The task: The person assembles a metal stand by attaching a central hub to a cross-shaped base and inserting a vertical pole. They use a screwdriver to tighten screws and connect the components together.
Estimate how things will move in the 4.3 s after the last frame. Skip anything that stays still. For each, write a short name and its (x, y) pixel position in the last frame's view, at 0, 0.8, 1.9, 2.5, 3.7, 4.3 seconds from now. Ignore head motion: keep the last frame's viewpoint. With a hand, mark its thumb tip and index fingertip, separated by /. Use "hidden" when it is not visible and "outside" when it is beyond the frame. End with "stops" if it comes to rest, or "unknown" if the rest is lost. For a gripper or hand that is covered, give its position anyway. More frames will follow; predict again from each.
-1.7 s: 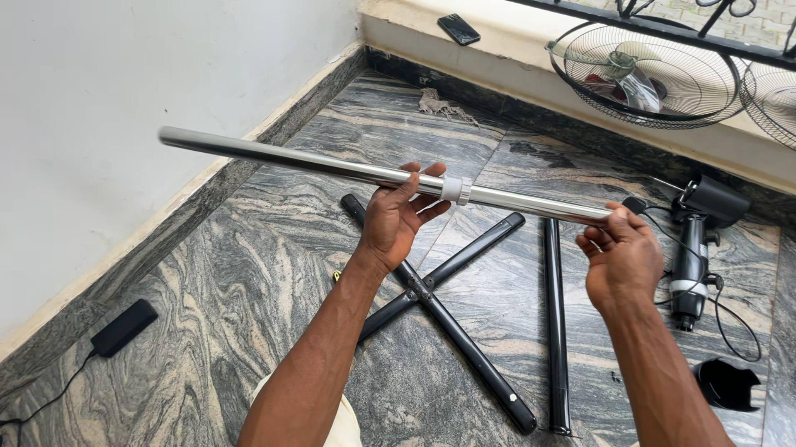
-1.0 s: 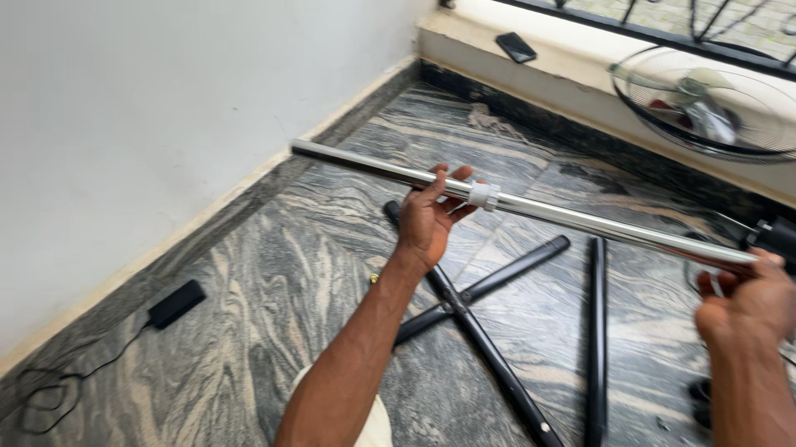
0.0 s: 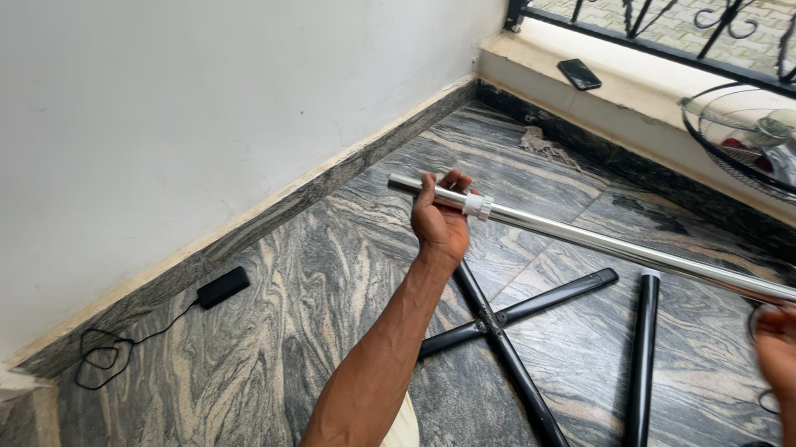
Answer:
chrome pole with white collar: (597, 242) (693, 273) (689, 278) (649, 256) (606, 261) (757, 402)
left hand: (425, 176)/(434, 173) (629, 273)/(619, 239) (634, 289)/(634, 249) (521, 201)/(535, 217) (581, 285)/(553, 262) (698, 444)/(669, 407)

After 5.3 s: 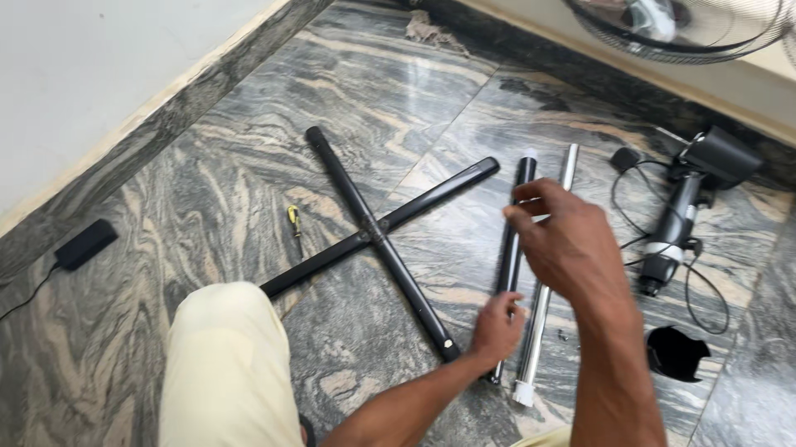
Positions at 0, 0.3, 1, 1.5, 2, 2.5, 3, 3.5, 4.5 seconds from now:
black base bar with white spot: (377, 236) (377, 236) (377, 236) (377, 236) (374, 223) (368, 235) (366, 235) (350, 217) (367, 250)
black base bar with notched center: (377, 231) (377, 231) (377, 231) (377, 231) (363, 219) (359, 230) (357, 230) (352, 249) (340, 241)
yellow and black screwdriver: (296, 227) (296, 227) (296, 227) (175, 258) (132, 278) stops
left hand: (519, 309)/(517, 296) (409, 240)/(411, 237) (331, 250)/(316, 246) (188, 292)/(181, 291) (304, 293)/(290, 264) (294, 302)/(291, 278) (290, 305)/(290, 278) (284, 319)/(284, 292) (289, 299)/(283, 277)
right hand: (506, 207)/(515, 197) (526, 194)/(525, 199) (472, 244)/(487, 233) (467, 301)/(477, 295) (424, 315)/(441, 293) (420, 333)/(439, 308) (425, 341)/(444, 312) (414, 340)/(432, 306) (421, 367)/(407, 357)

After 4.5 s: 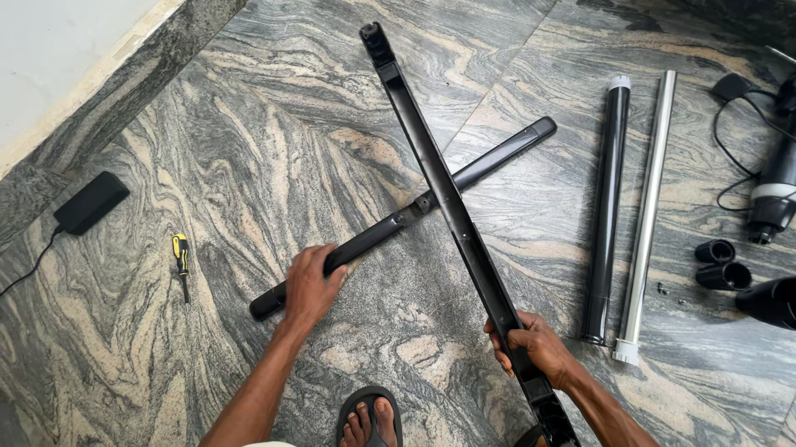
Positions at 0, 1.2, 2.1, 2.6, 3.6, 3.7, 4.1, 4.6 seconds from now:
black base bar with white spot: (458, 221) (404, 241) (394, 236) (394, 237) (381, 255) (379, 255) (382, 270) (435, 242)
left hand: (346, 273)/(335, 249) (400, 249)/(395, 221) (357, 224)/(380, 200) (343, 212)/(384, 193) (264, 210)/(334, 208) (260, 210)/(337, 206) (270, 221)/(341, 210) (384, 248)/(372, 231)
right hand: (508, 343)/(489, 333) (498, 339)/(485, 305) (507, 331)/(504, 291) (487, 343)/(498, 323) (504, 325)/(514, 312) (502, 326)/(513, 315) (483, 355)/(487, 339) (495, 352)/(503, 339)

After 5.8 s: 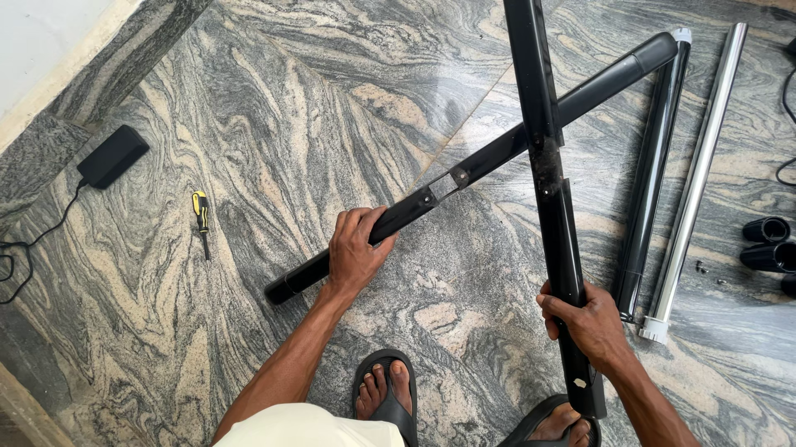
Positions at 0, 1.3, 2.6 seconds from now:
black base bar with white spot: (547, 168) (501, 180) (499, 184)
right hand: (541, 299)/(543, 300) (520, 316)/(517, 308) (523, 322)/(519, 317)

